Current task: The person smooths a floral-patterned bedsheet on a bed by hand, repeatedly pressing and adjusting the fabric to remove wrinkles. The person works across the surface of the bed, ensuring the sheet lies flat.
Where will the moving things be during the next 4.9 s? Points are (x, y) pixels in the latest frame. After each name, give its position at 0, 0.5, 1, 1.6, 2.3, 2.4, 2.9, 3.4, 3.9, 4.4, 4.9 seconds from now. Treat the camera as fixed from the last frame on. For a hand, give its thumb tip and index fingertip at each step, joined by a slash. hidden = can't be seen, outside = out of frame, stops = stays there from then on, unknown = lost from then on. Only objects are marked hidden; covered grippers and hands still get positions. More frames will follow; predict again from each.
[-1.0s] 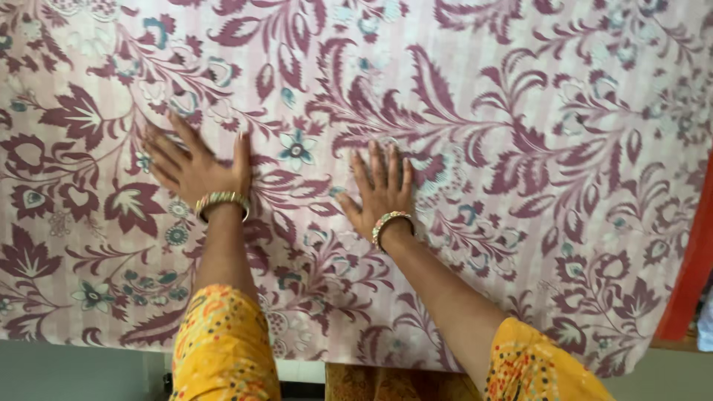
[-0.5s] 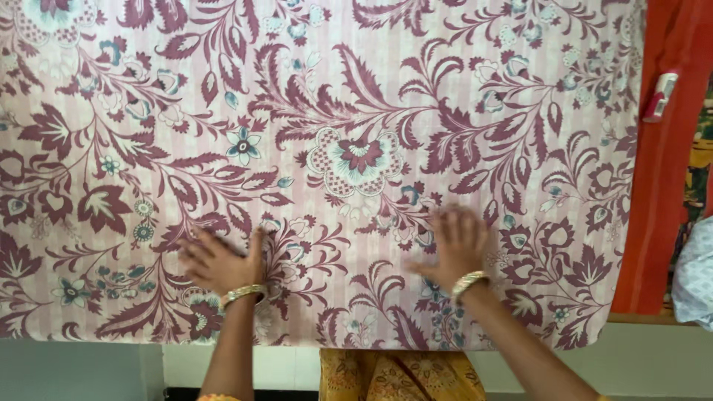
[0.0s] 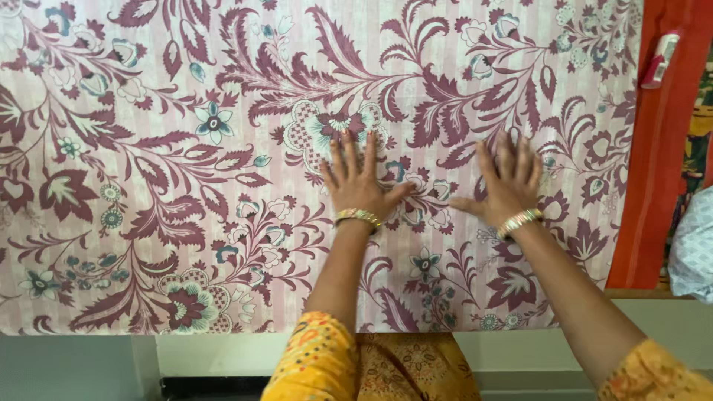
pink floral bedsheet: (317, 156) (287, 168) (224, 187) (150, 201) (135, 191) (129, 191) (104, 198) (133, 194) (234, 172) (259, 157) (305, 136)
left hand: (415, 185)/(369, 132) (181, 241)/(107, 236) (189, 272)/(111, 266) (14, 272)/outside outside outside outside outside outside (198, 116)/(130, 80) (303, 170)/(245, 111)
right hand: (450, 201)/(483, 139) (462, 275)/(518, 226) (279, 316)/(322, 247) (129, 216)/(159, 155) outside outside outside outside (127, 298)/(105, 240) (311, 163)/(314, 115) (403, 192)/(430, 128)

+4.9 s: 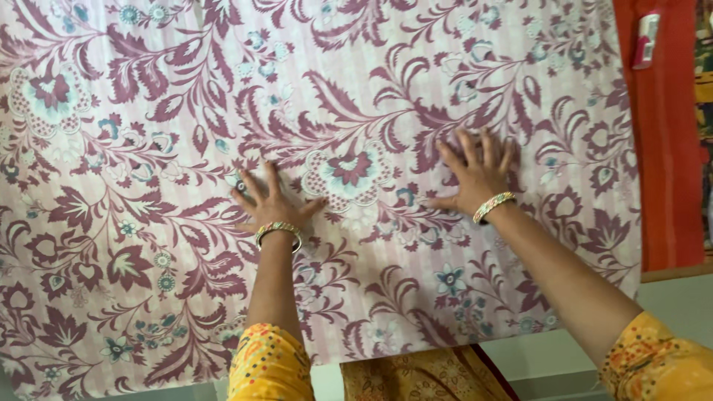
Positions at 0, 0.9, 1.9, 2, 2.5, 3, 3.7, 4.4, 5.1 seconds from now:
pink floral bedsheet: (323, 173) (317, 172) (305, 164) (301, 158) (305, 139) (304, 142) (305, 100) outside outside
left hand: (327, 205)/(266, 161) (387, 280)/(328, 220) (293, 323)/(252, 301) (265, 333)/(225, 316) (306, 295)/(254, 288) (312, 299)/(260, 271) (295, 334)/(234, 320) (304, 368)/(253, 372) outside
right hand: (426, 208)/(440, 143) (493, 293)/(504, 221) (383, 305)/(390, 259) (405, 305)/(416, 260) (414, 268)/(440, 237) (380, 290)/(385, 246) (386, 298)/(396, 252) (420, 324)/(426, 276) (524, 243)/(522, 199)

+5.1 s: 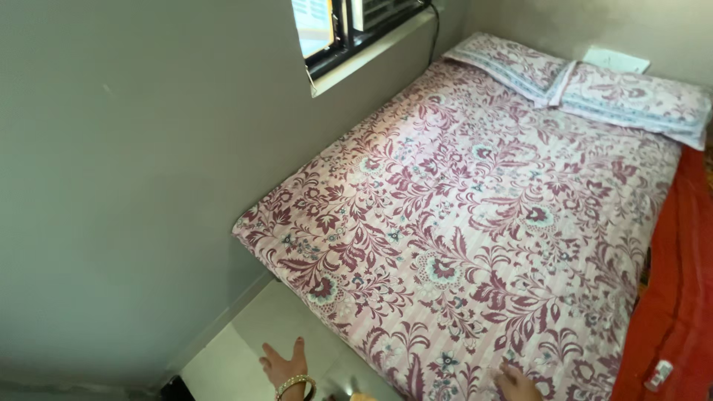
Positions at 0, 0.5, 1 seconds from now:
left hand: (303, 337)/(262, 343) (344, 363)/(288, 366) outside
right hand: (499, 364)/(513, 360) (587, 297)/(579, 274) outside

